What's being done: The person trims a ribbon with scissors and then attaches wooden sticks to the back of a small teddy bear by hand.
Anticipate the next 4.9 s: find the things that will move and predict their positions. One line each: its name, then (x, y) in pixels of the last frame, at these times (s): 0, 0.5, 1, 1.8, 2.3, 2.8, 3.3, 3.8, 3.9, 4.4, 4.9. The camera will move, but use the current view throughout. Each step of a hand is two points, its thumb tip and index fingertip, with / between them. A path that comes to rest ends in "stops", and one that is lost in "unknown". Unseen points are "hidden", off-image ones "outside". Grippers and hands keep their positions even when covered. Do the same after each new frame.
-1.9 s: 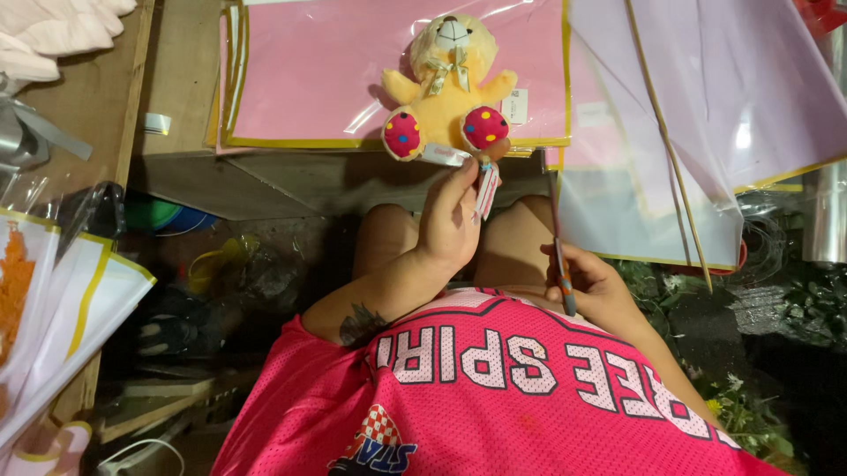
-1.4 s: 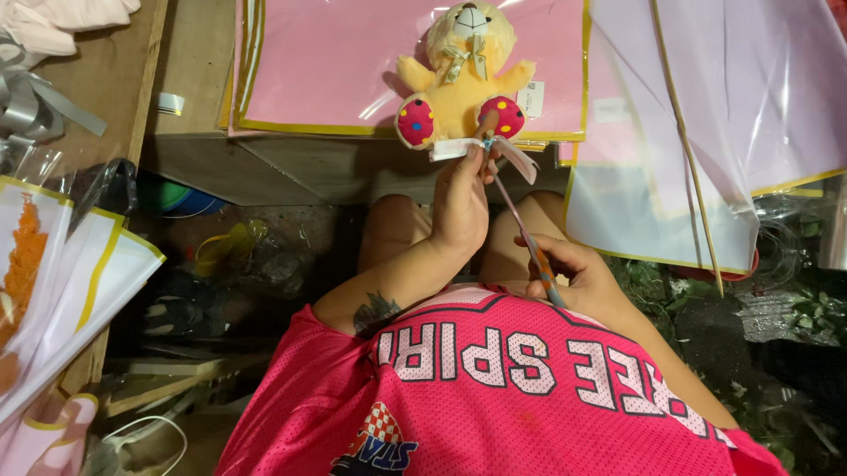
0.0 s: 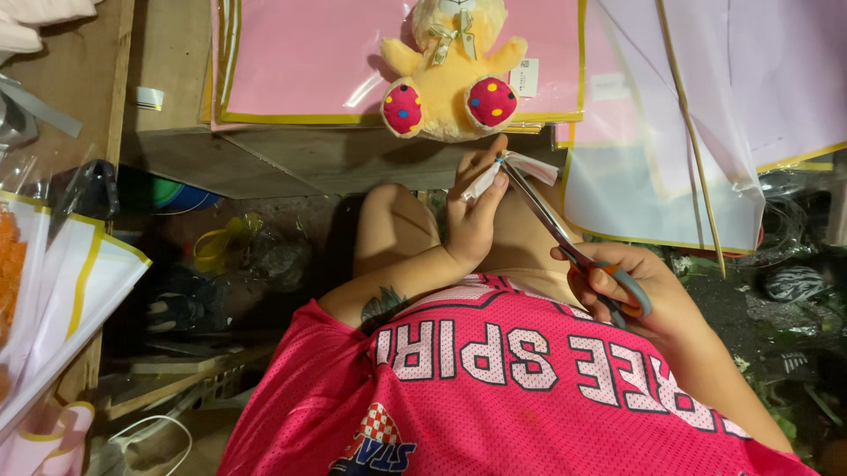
orange and grey scissors: (569, 246) (579, 262) (572, 256) (572, 251) (572, 249) (566, 251) (557, 253) (553, 246) (551, 244) (564, 245) (574, 232)
white ribbon tag: (504, 164) (507, 174) (492, 161) (500, 167) (501, 167) (497, 169) (480, 155) (485, 160) (486, 160) (483, 165) (469, 157)
left hand: (503, 175)/(500, 139) (501, 183)/(505, 151) (484, 166)/(486, 135) (489, 179)/(489, 167) (494, 182)/(491, 170) (486, 180)/(492, 173) (470, 158)/(468, 149) (476, 167)/(472, 142) (479, 170)/(474, 148) (474, 179)/(475, 162) (457, 166)/(462, 149)
right hand: (592, 274)/(562, 258) (587, 294)/(562, 267) (588, 303)/(556, 265) (595, 289)/(558, 263) (599, 286)/(556, 260) (581, 287)/(557, 261) (568, 298)/(549, 252) (574, 286)/(542, 254) (575, 283)/(543, 253) (605, 275)/(555, 259) (584, 286)/(564, 244)

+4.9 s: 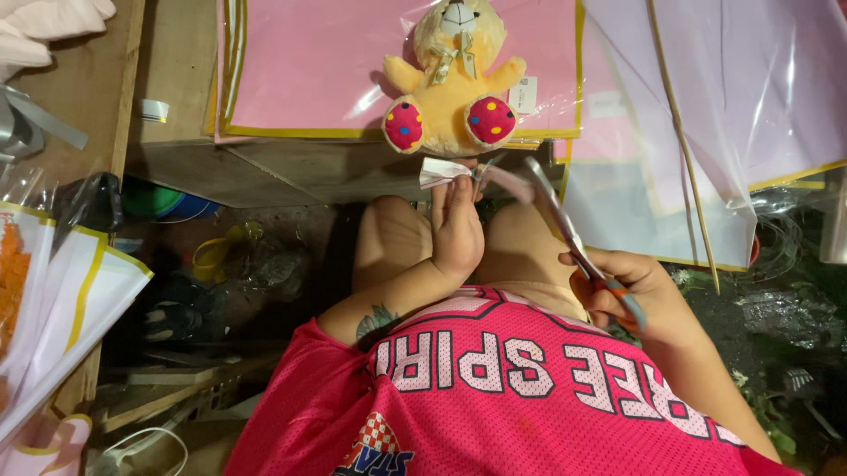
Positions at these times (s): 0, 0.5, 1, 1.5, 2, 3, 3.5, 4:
orange and grey scissors: (576, 249) (508, 205) (654, 206) (614, 191) (621, 221) (660, 200) (675, 191) (678, 197)
white ribbon tag: (471, 173) (468, 170) (586, 55) (602, 73) stops
thin wooden stick: hidden hidden (584, 213) (435, 215) (269, 218) (338, 186) (354, 176) (350, 158)
left hand: (460, 182)/(465, 165) (487, 184)/(475, 166) (626, 109)/(570, 12) (529, 173)/(534, 168) (14, 278)/outside (140, 191)/(136, 182) (158, 180)/(157, 170) (121, 173)/(125, 164)
right hand: (586, 302)/(566, 260) (490, 225)/(508, 202) (572, 215)/(615, 207) (556, 223)/(587, 196) (595, 251)/(595, 224) (641, 215)/(629, 199) (645, 199)/(652, 190) (625, 210)/(646, 198)

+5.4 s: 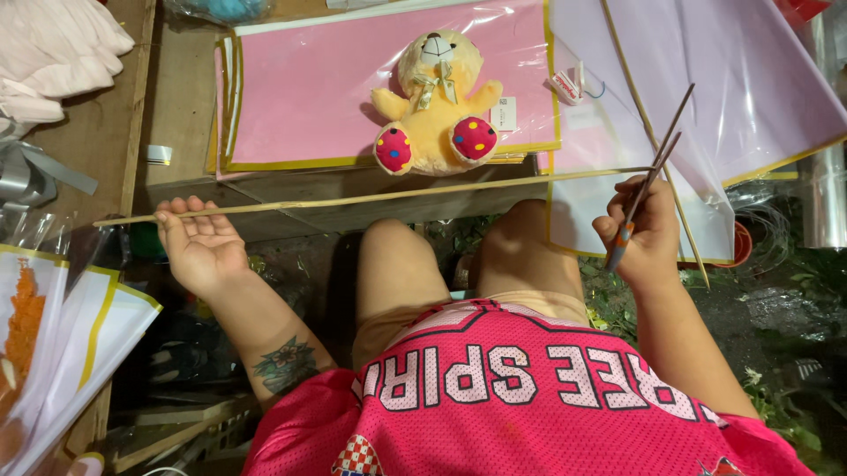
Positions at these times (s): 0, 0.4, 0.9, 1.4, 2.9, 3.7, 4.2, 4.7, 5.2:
orange and grey scissors: (646, 185) (646, 185) (648, 186) (625, 209) (605, 179) (564, 207) (577, 215) stops
thin wooden stick: (377, 197) (383, 201) (391, 204) (380, 216) (588, 180) (566, 170) (589, 188) (588, 197) (582, 188)
left hand: (158, 215)/(164, 207) (164, 211)/(174, 206) (176, 208)/(186, 207) (173, 215)/(181, 213) (509, 273)/(511, 262) (427, 307)/(429, 298) (444, 295)/(452, 289) (446, 309)/(456, 300) (445, 301)/(451, 295)
right hand: (601, 214)/(622, 193) (592, 223)/(628, 182) (595, 217)/(631, 189) (583, 227)/(611, 205) (605, 193)/(584, 184) (535, 233)/(553, 202) (549, 244)/(568, 209) stops

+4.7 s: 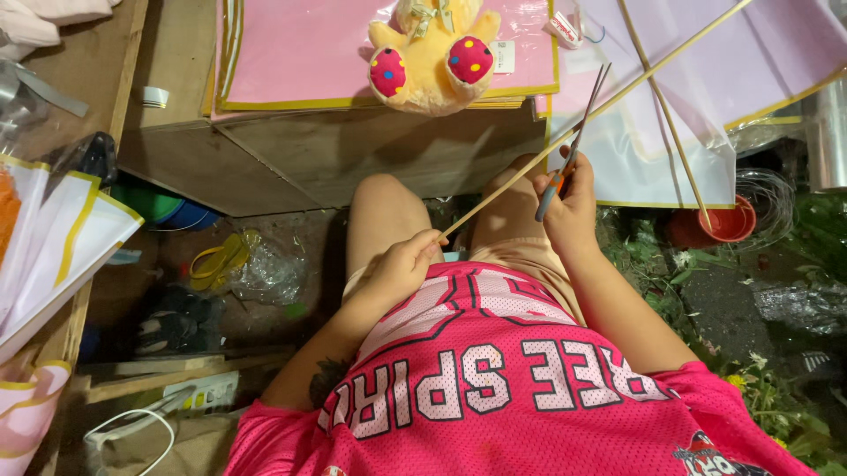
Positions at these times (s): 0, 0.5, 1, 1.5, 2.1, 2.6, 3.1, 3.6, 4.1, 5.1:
orange and grey scissors: (572, 149) (573, 139) (577, 141) (579, 136) stops
left hand: (435, 245)/(446, 237) (434, 238)/(441, 234) (434, 241)/(445, 237) (427, 238)/(431, 222) (427, 241)/(435, 226) (421, 239)/(431, 229) (420, 245)/(432, 244) (427, 242)/(430, 231) (426, 244)/(435, 238) (428, 242)/(434, 242)
right hand: (538, 175)/(563, 151) (539, 168)/(567, 143) (541, 170)/(568, 147) (542, 169)/(571, 142) (543, 172)/(576, 142) (534, 176)/(580, 135) (538, 180)/(577, 140) (541, 177)/(573, 144) (544, 182)/(582, 140) (541, 180)/(585, 138)

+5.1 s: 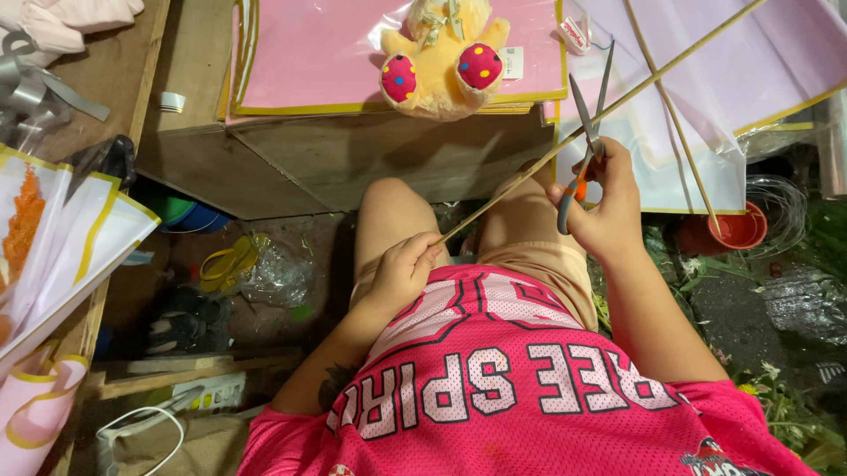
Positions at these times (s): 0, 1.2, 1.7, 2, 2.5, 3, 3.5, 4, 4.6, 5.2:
orange and grey scissors: (590, 139) (591, 140) (584, 144) (583, 148) (587, 151) (609, 139) (613, 42) (612, 66) stops
thin wooden stick: (592, 124) (599, 125) (589, 124) (588, 126) (594, 131) (520, 108) (537, 93) (586, 157) (581, 179) (590, 178)
left hand: (437, 245)/(443, 245) (437, 246)/(449, 244) (431, 245)/(445, 246) (432, 247)/(446, 253) (434, 248)/(445, 257) (409, 236)/(420, 239) (406, 236)/(413, 235) (416, 246)/(418, 243) (403, 244)/(403, 242) (395, 251)/(397, 249)
right hand: (550, 184)/(595, 142) (548, 189)/(592, 148) (546, 194)/(588, 152) (546, 201)/(584, 156) (552, 207)/(589, 164) (591, 181)/(620, 151) (616, 78)/(613, 68) (575, 154)/(576, 138) (583, 172)/(580, 173) (582, 183)/(590, 155)

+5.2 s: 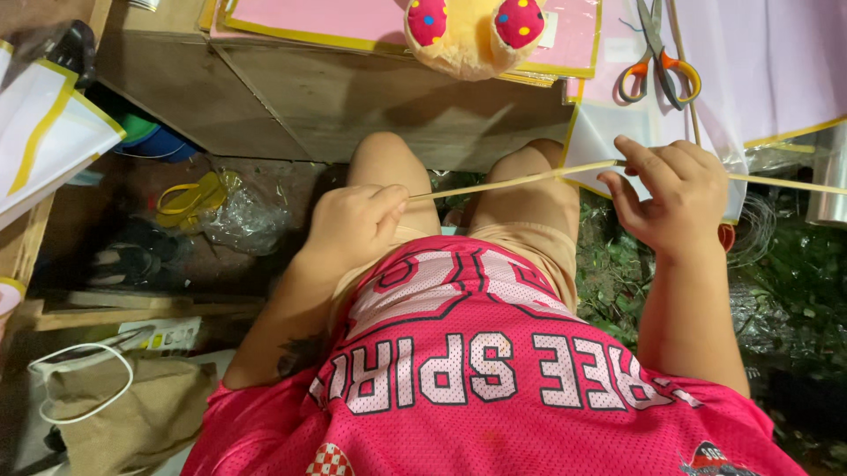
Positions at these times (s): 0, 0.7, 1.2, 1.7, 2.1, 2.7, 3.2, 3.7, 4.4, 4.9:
thin wooden stick: (617, 163) (491, 95) (564, 133) (568, 132) (571, 139) (566, 128) (565, 135) (570, 137) (509, 121) outside
thin wooden stick: (692, 103) (692, 103) (692, 103) (692, 103) (692, 103) (692, 103) (692, 103) (692, 103) (685, 78) (775, 21)
left hand: (396, 209)/(398, 208) (410, 195)/(420, 185) (467, 219)/(473, 211) (464, 221)/(475, 213) (463, 220)/(469, 211) (456, 219)/(445, 233) (461, 223)/(460, 222) (460, 221)/(461, 225) (452, 202)/(436, 214) (595, 61)/(576, 66)
right hand: (604, 168)/(619, 139) (729, 152)/(703, 128) (688, 94)/(652, 82) (644, 96)/(660, 48) (618, 102)/(637, 58) (534, 171)/(536, 131) (483, 199)/(476, 183) (479, 204)/(471, 186) (680, 140)/(688, 125) (732, 140)/(741, 133)

